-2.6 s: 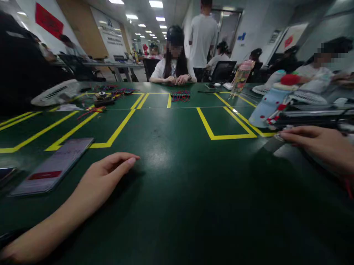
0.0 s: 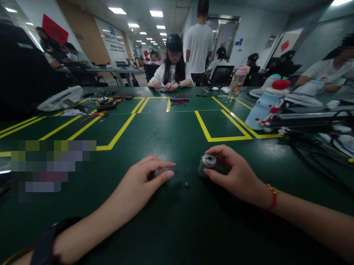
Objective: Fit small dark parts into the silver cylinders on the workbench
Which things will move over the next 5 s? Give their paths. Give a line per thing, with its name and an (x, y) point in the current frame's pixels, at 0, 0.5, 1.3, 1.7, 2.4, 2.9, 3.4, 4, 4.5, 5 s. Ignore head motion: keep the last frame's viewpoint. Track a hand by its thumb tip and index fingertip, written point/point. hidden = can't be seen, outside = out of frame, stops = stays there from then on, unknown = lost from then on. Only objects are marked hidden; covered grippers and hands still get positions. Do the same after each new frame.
silver metal cylinder: (206, 165) (272, 144) (270, 145) (270, 145) (270, 145) (270, 145) (270, 145) (270, 145) (251, 143) (191, 176)
small dark ring: (186, 184) (186, 184) hidden hidden hidden hidden hidden hidden hidden (194, 172)
left hand: (173, 172)/(175, 166) (131, 154)/(134, 157) (134, 156)/(136, 159) (133, 157)/(134, 160) (132, 158)/(134, 161) (131, 158)/(134, 161) (133, 158)/(135, 161) (132, 158)/(135, 161) (134, 157)/(136, 161) (142, 160)/(143, 162)
right hand: (206, 172)/(206, 155) (267, 143)/(278, 132) (271, 133)/(274, 130) (278, 136)/(284, 137) (278, 136)/(283, 137) (278, 137)/(284, 138) (277, 136)/(286, 137) (278, 137)/(285, 137) (252, 144)/(255, 135) (193, 194)/(188, 164)

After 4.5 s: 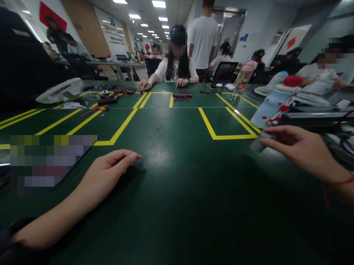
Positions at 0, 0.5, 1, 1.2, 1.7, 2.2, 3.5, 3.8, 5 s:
silver metal cylinder: (260, 142) (199, 175) (200, 176) (200, 176) (203, 173) (272, 139) (270, 141) (270, 141) (262, 135)
small dark ring: hidden (200, 171) hidden hidden hidden (190, 182) stops
left hand: (138, 154)/(139, 158) (146, 157)/(147, 159) (203, 165)/(206, 168) (201, 165)/(205, 166) (192, 182)/(194, 176) (132, 149)/(134, 152) (135, 154)/(136, 156) stops
right hand: (262, 143)/(264, 134) (201, 194)/(196, 162) (199, 190)/(196, 164) (199, 190)/(195, 164) (201, 185)/(197, 167) (265, 140)/(271, 134) (277, 131)/(282, 133) (277, 133)/(281, 134) (264, 135)/(265, 127)

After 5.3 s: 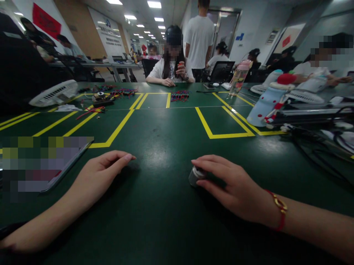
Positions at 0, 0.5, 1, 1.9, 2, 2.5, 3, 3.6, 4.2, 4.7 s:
silver metal cylinder: (196, 175) (197, 174) (199, 175) (268, 142) (274, 139) stops
left hand: (132, 157)/(133, 160) (196, 169)/(201, 168) (185, 182)/(188, 182) (125, 151)/(129, 154) (125, 152)/(129, 155) (128, 153)/(131, 157) stops
right hand: (205, 182)/(193, 162) (195, 188)/(192, 169) (199, 186)/(196, 169) unknown

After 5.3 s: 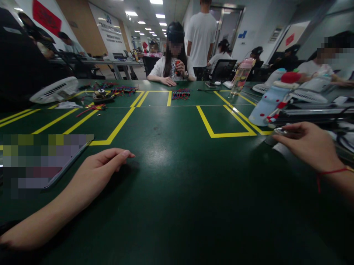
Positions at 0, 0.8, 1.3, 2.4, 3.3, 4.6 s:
silver metal cylinder: (273, 138) (199, 176) (203, 174) (279, 137) stops
small dark ring: hidden (199, 172) (196, 175) (188, 183) hidden hidden
left hand: (129, 153)/(131, 157) (183, 170)/(188, 164) (189, 178)/(191, 178) (127, 148)/(128, 151) (128, 151)/(128, 153) (129, 152)/(130, 154)
right hand: (271, 138)/(281, 130) (199, 191)/(199, 160) (201, 186)/(197, 165) (214, 175)/(209, 155) (288, 131)/(292, 132) (276, 140)/(289, 133)

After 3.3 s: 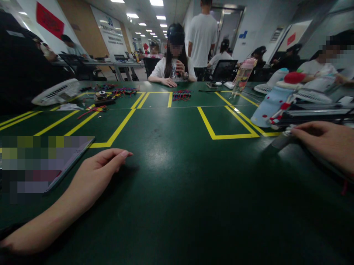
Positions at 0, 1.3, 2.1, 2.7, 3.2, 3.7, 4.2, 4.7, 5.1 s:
silver metal cylinder: (282, 140) (283, 138) (199, 183) (206, 179) (243, 150) (281, 142) stops
small dark ring: hidden hidden (200, 175) (194, 182) (189, 187) (189, 187) hidden hidden hidden
left hand: (128, 153)/(128, 155) (128, 155)/(130, 156) (154, 163)/(156, 159) (191, 178)/(192, 179) (146, 158)/(147, 160) (121, 148)/(124, 152) (124, 151)/(126, 155) (125, 154)/(126, 157) (125, 154)/(125, 157)
right hand: (292, 133)/(296, 133) (279, 141)/(293, 135) (200, 198)/(199, 165) (203, 190)/(199, 162) (239, 154)/(240, 138) (249, 150)/(262, 126) (229, 155)/(224, 150) (287, 132)/(288, 133) (291, 131)/(294, 132)

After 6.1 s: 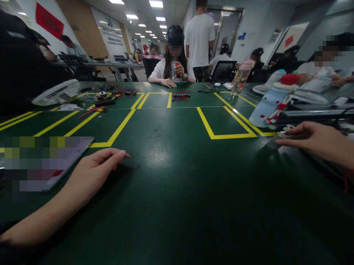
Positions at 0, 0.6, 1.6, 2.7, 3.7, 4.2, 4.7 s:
silver metal cylinder: (277, 140) (200, 176) (205, 174) (277, 141) stops
left hand: (127, 153)/(126, 156) (127, 153)/(128, 156) (190, 185)/(195, 180) (133, 151)/(136, 156) (135, 155)/(136, 154) stops
right hand: (277, 141)/(288, 136) (203, 189)/(199, 175) (202, 186)/(198, 168) (195, 183)/(193, 180) (286, 135)/(288, 134) (286, 134)/(288, 133) (277, 141)/(287, 135)

